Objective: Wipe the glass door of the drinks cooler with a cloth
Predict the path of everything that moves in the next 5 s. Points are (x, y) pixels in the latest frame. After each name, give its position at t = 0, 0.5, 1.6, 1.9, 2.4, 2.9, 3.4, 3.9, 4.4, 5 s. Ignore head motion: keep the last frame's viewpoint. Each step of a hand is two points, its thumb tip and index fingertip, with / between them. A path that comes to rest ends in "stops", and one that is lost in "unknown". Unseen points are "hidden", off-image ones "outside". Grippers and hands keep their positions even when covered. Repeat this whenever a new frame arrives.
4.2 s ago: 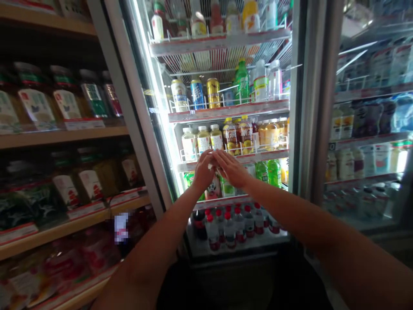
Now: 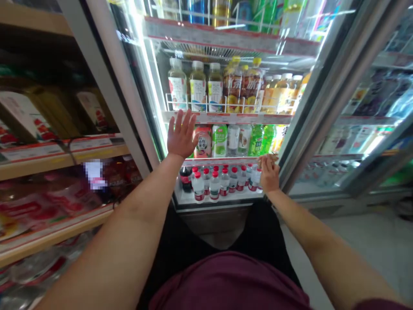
crumpled beige-brown cloth: (268, 160) (247, 179) (253, 98) (269, 42) (257, 41) (244, 41) (230, 40) (216, 112) (214, 145) (213, 171)
right hand: (265, 168)/(262, 156) (250, 186)/(239, 181) (251, 110)/(245, 96) (268, 56)/(272, 29) unknown

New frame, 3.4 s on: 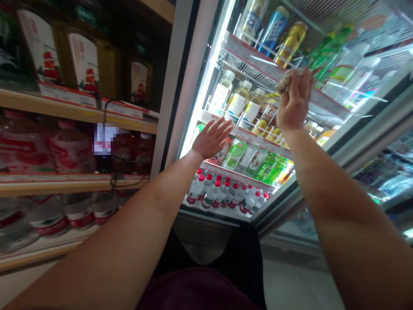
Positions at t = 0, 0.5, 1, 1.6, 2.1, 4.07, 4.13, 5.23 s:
crumpled beige-brown cloth: (292, 81) (253, 130) (235, 158) (222, 180) (220, 192) (349, 86) (347, 94) (263, 182)
right hand: (284, 91)/(294, 72) (248, 141)/(247, 125) (234, 164)/(227, 154) (223, 187)/(213, 180) (221, 199)/(211, 194) (341, 93)/(362, 76) (338, 100)/(357, 84) (257, 188)/(266, 179)

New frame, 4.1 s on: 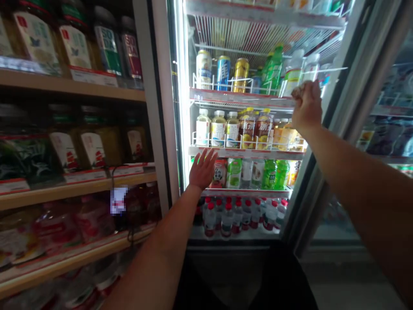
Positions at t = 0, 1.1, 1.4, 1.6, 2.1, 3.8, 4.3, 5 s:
crumpled beige-brown cloth: (303, 91) (269, 191) (259, 206) (251, 213) (238, 212) (256, 69) (233, 28) (216, 47)
left hand: (213, 166)/(218, 153) (212, 165)/(217, 152) (212, 166)/(217, 152) (212, 166)/(217, 152) (212, 166)/(217, 153) (258, 99)/(266, 79) (237, 45)/(244, 26) (221, 73)/(228, 47)
right hand: (297, 99)/(306, 81) (266, 199)/(269, 187) (263, 214)/(254, 204) (256, 221)/(244, 213) (240, 217)/(230, 216) (277, 128)/(283, 112) (279, 130)/(283, 113) (280, 132)/(282, 115)

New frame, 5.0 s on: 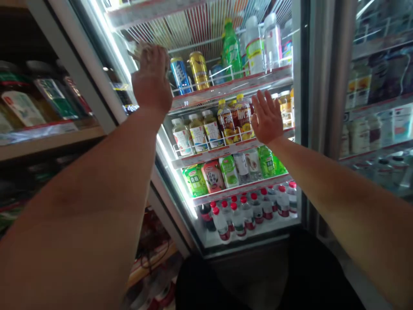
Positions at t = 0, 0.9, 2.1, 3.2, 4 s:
crumpled beige-brown cloth: (147, 54) (168, 119) (185, 150) (196, 173) (209, 199)
left hand: (167, 78)/(161, 48) (182, 135)/(183, 116) (196, 165)/(199, 150) (204, 185)/(210, 173) (213, 208)/(220, 199)

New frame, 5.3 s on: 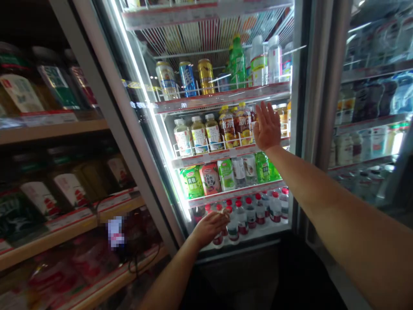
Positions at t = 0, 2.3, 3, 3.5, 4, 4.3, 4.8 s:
crumpled beige-brown cloth: (221, 216) hidden (217, 85) (231, 117) (221, 121) (223, 127) (223, 155)
right hand: (257, 124)/(255, 107) (257, 123)/(254, 106) (257, 123)/(254, 106) (258, 124)/(255, 107) (227, 136)/(217, 122) (217, 148)/(213, 128) (221, 166)/(217, 164)

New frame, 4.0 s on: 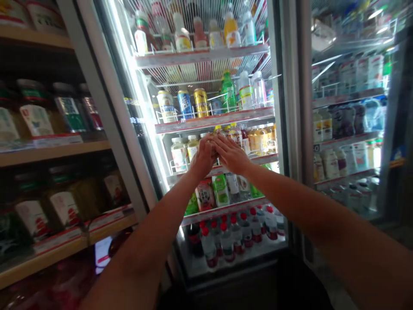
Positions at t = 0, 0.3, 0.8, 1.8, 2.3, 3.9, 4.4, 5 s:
crumpled beige-brown cloth: (214, 142) (216, 146) (216, 172) (242, 240) (260, 236) (248, 103) (236, 108) (220, 115)
left hand: (217, 152)/(217, 145) (200, 169)/(198, 155) (194, 175)/(189, 160) stops
right hand: (219, 155)/(209, 143) (210, 165)/(206, 148) (214, 182)/(210, 180) (248, 249)/(247, 253) (268, 245)/(269, 251) (243, 107)/(243, 103) unknown

